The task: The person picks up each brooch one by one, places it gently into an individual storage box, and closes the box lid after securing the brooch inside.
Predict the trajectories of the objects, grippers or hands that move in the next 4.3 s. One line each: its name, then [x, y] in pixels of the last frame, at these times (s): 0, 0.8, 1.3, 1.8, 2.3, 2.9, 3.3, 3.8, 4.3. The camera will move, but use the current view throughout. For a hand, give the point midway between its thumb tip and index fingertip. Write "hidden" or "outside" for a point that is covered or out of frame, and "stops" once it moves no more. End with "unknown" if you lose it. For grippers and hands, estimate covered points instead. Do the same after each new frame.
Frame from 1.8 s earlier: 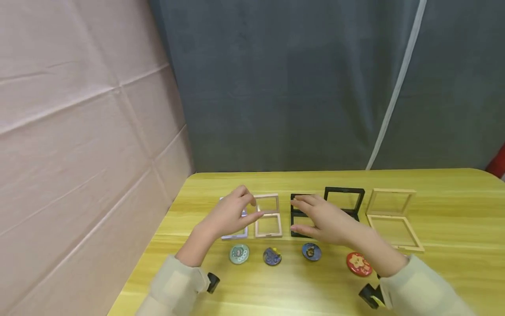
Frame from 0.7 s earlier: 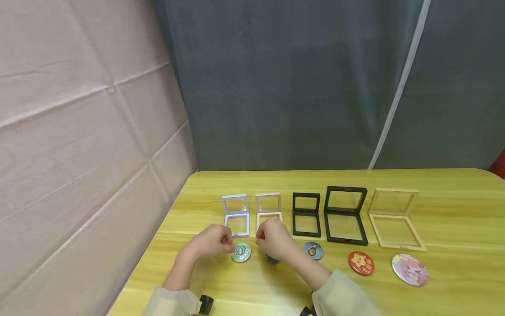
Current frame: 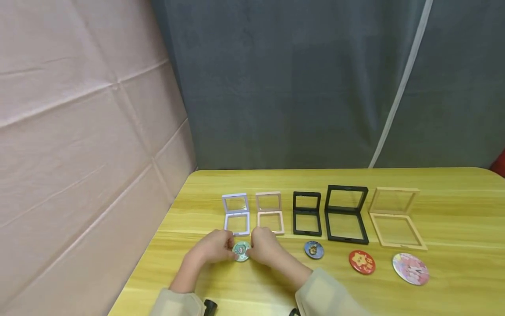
mint green round brooch: [241, 252] [242, 252] [242, 252] [241, 249] [239, 245] [236, 236] [235, 234] stops
left hand: [234, 257] [233, 256] [233, 256] [231, 253] [230, 249] [228, 238] [227, 236] stops
right hand: [252, 255] [252, 257] [253, 255] [252, 253] [247, 250] [243, 241] [241, 239] [241, 236] [241, 234]

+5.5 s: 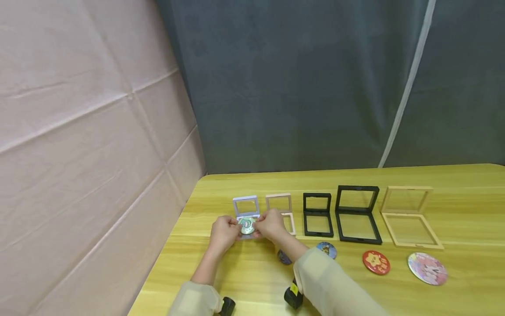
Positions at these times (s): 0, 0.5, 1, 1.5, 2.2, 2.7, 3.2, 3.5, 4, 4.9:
lavender hinged storage box: [247, 216] [247, 216] [247, 216] [247, 216] [247, 216] [247, 216] [247, 216] [248, 217] [247, 219] [246, 228]
left hand: [239, 229] [239, 227] [239, 228] [239, 229] [239, 229] [240, 228] [234, 202] [239, 201] [237, 205] [240, 231]
right hand: [253, 228] [254, 227] [255, 228] [255, 228] [257, 229] [258, 231] [255, 242] stops

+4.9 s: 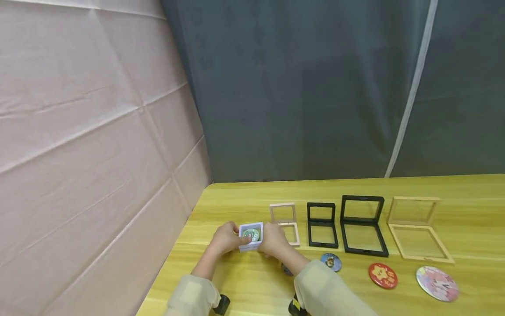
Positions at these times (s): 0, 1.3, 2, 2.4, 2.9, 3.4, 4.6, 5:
left hand: [244, 239] [246, 237] [245, 233] [267, 244] [284, 260] [287, 267] [283, 268] [280, 260]
right hand: [259, 248] [262, 247] [274, 254] [282, 256] [292, 257] [296, 267] stops

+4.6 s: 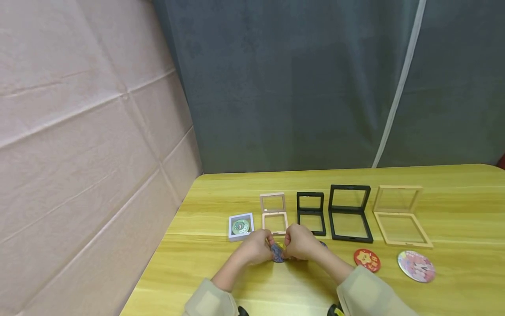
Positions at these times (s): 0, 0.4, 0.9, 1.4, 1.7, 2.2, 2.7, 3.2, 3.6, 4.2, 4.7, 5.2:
dark blue and yellow round brooch: [278, 252] [278, 247] [278, 240] [277, 238] [277, 235] [277, 231] [276, 228] [275, 225] stops
left hand: [272, 257] [270, 249] [273, 239] [273, 238] [273, 236] [273, 232] [272, 231] [270, 228] stops
right hand: [285, 256] [285, 252] [284, 245] [283, 242] [283, 239] [283, 234] [281, 232] [280, 228] stops

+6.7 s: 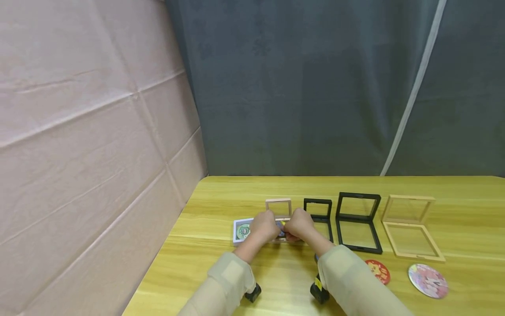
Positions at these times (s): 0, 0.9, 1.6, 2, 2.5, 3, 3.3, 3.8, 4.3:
left hand: [275, 232] [275, 230] [267, 203] [272, 206] [274, 210] [275, 223] [275, 228] stops

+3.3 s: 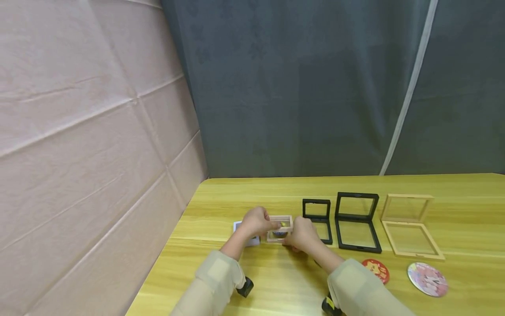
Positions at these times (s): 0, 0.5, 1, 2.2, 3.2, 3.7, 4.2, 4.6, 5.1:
left hand: [275, 229] [275, 228] [276, 231] [276, 231] [275, 233] [276, 233] [297, 246] [316, 259] [318, 264]
right hand: [286, 242] [286, 241] [287, 241] [287, 241] [290, 243] [306, 246] [329, 255] [335, 263] [335, 266]

